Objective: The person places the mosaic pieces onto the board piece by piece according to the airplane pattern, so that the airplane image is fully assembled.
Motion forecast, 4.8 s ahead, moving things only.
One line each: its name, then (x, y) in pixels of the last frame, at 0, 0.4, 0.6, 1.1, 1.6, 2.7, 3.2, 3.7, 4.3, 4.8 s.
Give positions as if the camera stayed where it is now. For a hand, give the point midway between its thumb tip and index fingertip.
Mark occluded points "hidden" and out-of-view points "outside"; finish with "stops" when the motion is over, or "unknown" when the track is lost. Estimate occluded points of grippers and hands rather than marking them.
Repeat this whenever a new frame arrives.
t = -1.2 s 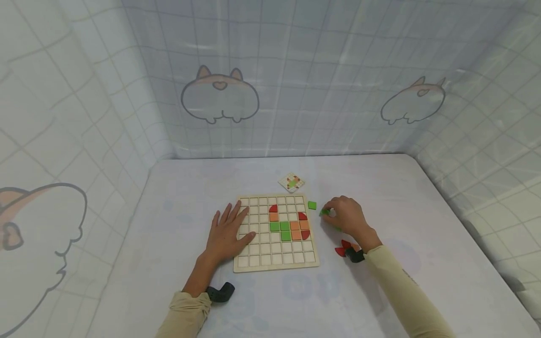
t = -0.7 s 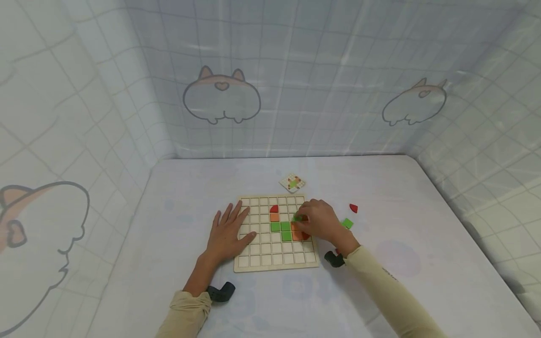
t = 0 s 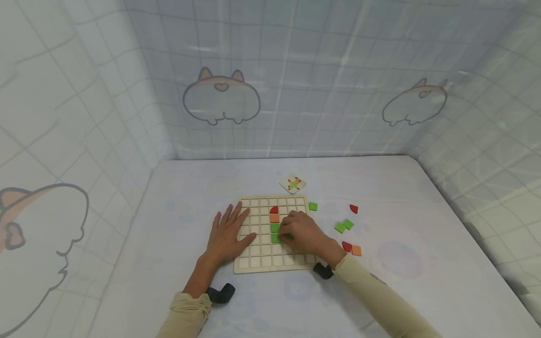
orange square tile: (357, 251) hidden hidden hidden (357, 250) (324, 245) (287, 251) (278, 244) stops
right hand: (273, 240) (292, 238) (302, 239) (324, 244) (345, 253) (315, 250) (278, 256) (272, 251) (270, 254) (274, 255)

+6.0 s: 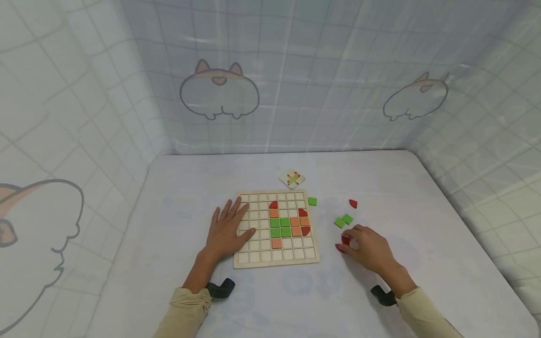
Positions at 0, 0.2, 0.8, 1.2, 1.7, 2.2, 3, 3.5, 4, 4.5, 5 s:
red quarter-circle tile: (346, 240) (347, 239) (341, 234) (315, 226) (283, 245) (277, 252) stops
right hand: (335, 246) (338, 246) (333, 237) (307, 227) (275, 246) (270, 255) (271, 258) (301, 250) (329, 231) stops

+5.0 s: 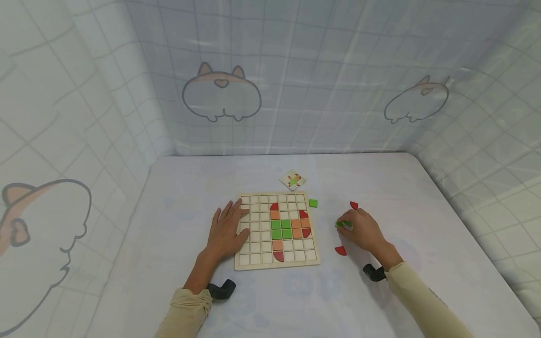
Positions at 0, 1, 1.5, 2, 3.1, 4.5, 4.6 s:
green square tile: (341, 224) (283, 222) (267, 226) stops
green square tile: (313, 203) (313, 203) (313, 203) (313, 203) (313, 204) (288, 222) (283, 226)
right hand: (332, 230) (272, 226) (254, 232) (258, 231) (305, 213) (275, 226) (270, 230)

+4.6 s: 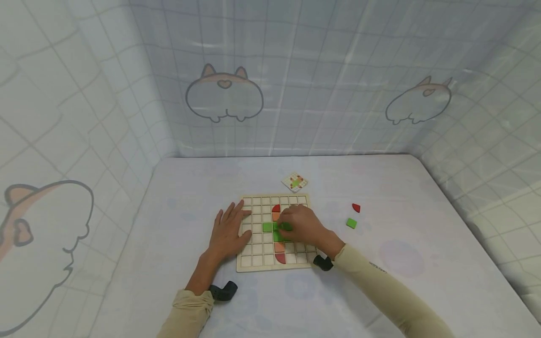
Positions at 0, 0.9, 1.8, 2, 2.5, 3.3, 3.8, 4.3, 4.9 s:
green square tile: (285, 226) (268, 237) stops
red quarter-circle tile: (356, 207) (356, 207) hidden hidden (354, 204) (302, 209) (262, 221) (257, 228) (256, 228)
right hand: (271, 230) (267, 240) (333, 213) (343, 206) (346, 208) (294, 208) (253, 219) (252, 229) (250, 229)

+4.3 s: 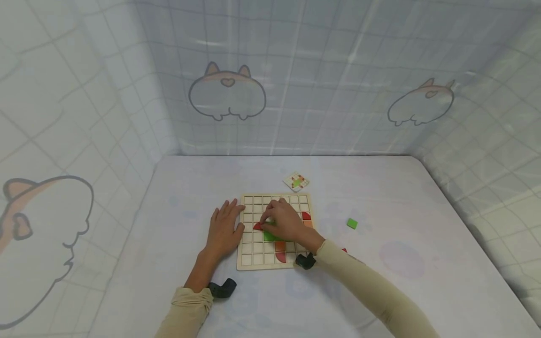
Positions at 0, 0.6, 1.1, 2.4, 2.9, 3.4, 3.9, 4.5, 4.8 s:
green square tile: (352, 223) (352, 223) (352, 223) (357, 211) (339, 216) (286, 228) (259, 237) stops
right hand: (253, 227) (250, 227) (271, 225) (351, 220) (335, 221) (280, 230) (253, 243) stops

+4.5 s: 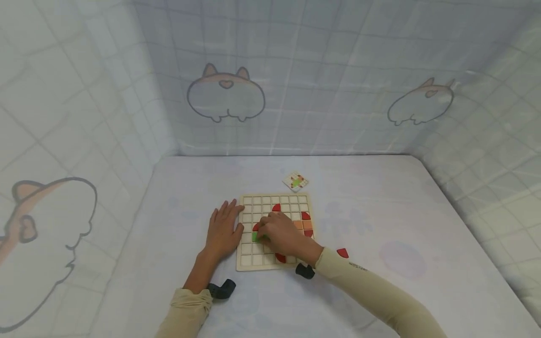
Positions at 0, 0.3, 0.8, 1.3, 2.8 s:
red quarter-circle tile: (342, 253) (342, 253) (342, 253) hidden (309, 230)
right hand: (250, 244) (250, 243) (251, 243) (290, 242) (301, 231)

